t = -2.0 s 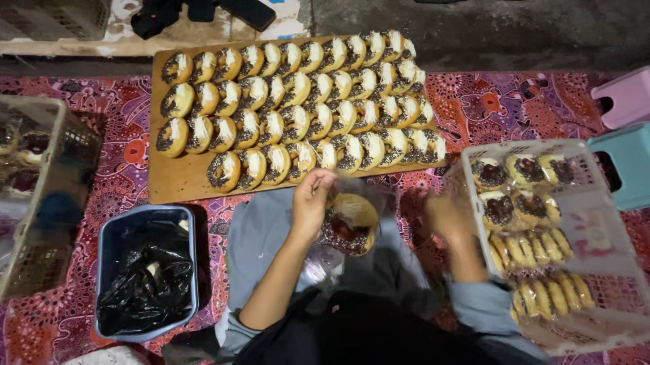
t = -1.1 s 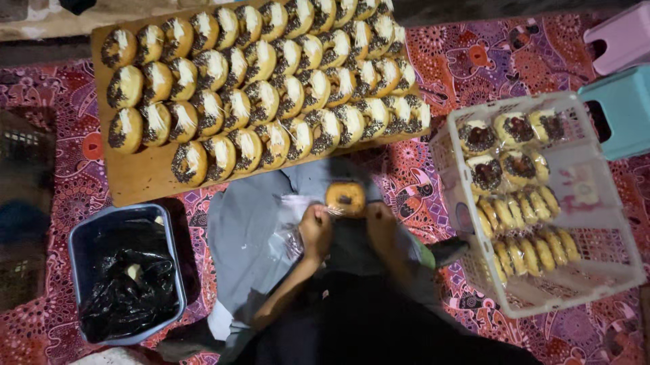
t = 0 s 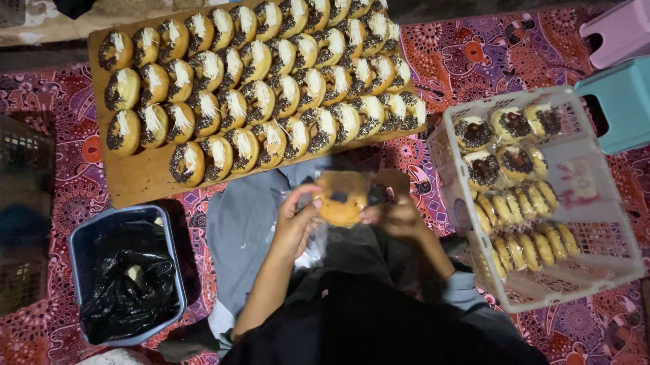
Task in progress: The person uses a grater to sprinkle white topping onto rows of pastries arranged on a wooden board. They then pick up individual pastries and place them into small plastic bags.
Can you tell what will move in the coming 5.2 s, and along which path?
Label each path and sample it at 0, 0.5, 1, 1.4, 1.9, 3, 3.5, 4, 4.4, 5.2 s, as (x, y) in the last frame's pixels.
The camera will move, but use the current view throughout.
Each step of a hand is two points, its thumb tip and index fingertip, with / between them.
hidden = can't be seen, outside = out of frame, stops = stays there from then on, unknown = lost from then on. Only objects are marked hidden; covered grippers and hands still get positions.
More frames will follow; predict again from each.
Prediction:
bagged donut with sprinkles: (341, 200) (355, 205) (349, 196) (348, 209) (342, 203) (363, 218) (387, 223) (498, 213) (534, 180) (517, 156)
left hand: (320, 201)/(319, 188) (333, 194)/(333, 190) (325, 200)/(326, 197) (326, 220)/(325, 225) (335, 216)/(332, 205) (333, 227)/(337, 202) (355, 237)/(371, 225) (342, 236)/(358, 235) (326, 220)/(339, 219) (225, 220)/(225, 219)
right hand: (367, 216)/(367, 209) (380, 183)/(378, 181) (380, 196)/(377, 198) (374, 218)/(376, 222) (363, 214)/(369, 216) (390, 207)/(393, 172) (372, 214)/(362, 190) (510, 214)/(510, 203) (548, 178)/(559, 183) (495, 153)/(529, 154)

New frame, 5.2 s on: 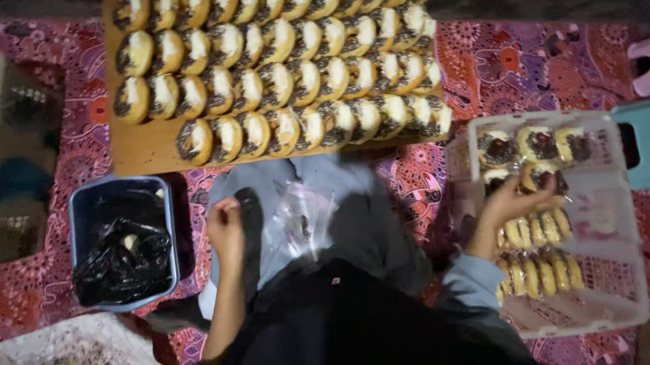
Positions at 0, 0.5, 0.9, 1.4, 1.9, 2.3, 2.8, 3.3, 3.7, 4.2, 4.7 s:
donut with chocolate sprinkles and white topping: (194, 141) (194, 141) (194, 141) (194, 141) (194, 141) (194, 141) (194, 141) (194, 141) (194, 141) (192, 149) (187, 189)
small clear plastic bag: hidden hidden (245, 221) (261, 224) (220, 204) (237, 221) (236, 230) (197, 218) (181, 212) (146, 204) (144, 207)
stack of clear plastic bags: (303, 220) (298, 219) (299, 217) (275, 231) (296, 222) (278, 239) stops
left hand: (233, 202)/(233, 201) (268, 194)/(269, 188) (213, 217)/(215, 216) (219, 219)/(222, 215) (185, 225)/(185, 224) (199, 222)/(202, 223) (210, 226)/(212, 226) (168, 222)/(149, 206) (159, 212)/(157, 197) (101, 229)/(125, 207) (131, 216)/(130, 193)
right hand: (518, 173)/(555, 179) (329, 193)/(322, 185) (277, 228)/(273, 209) (283, 203)/(278, 202) (303, 192)/(302, 189) (258, 202)/(245, 197) (243, 246)/(242, 238) (211, 244)/(185, 217) (205, 245)/(173, 233) (187, 172)/(166, 129) (187, 214)/(184, 170)

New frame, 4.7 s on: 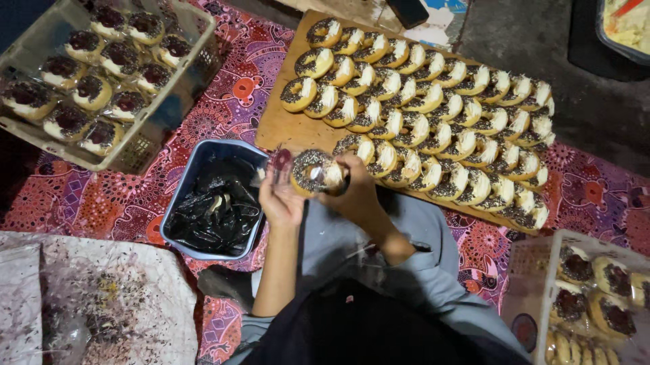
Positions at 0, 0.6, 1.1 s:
donut with chocolate sprinkles and white topping: (316, 173) (323, 165) (356, 243)
small clear plastic bag: (281, 172) (322, 171) (364, 245)
left hand: (270, 174)/(276, 156) (332, 189)/(329, 169) (306, 229)/(356, 215)
right hand: (317, 194)/(339, 158) (339, 196)/(355, 183) (402, 210)/(400, 219)

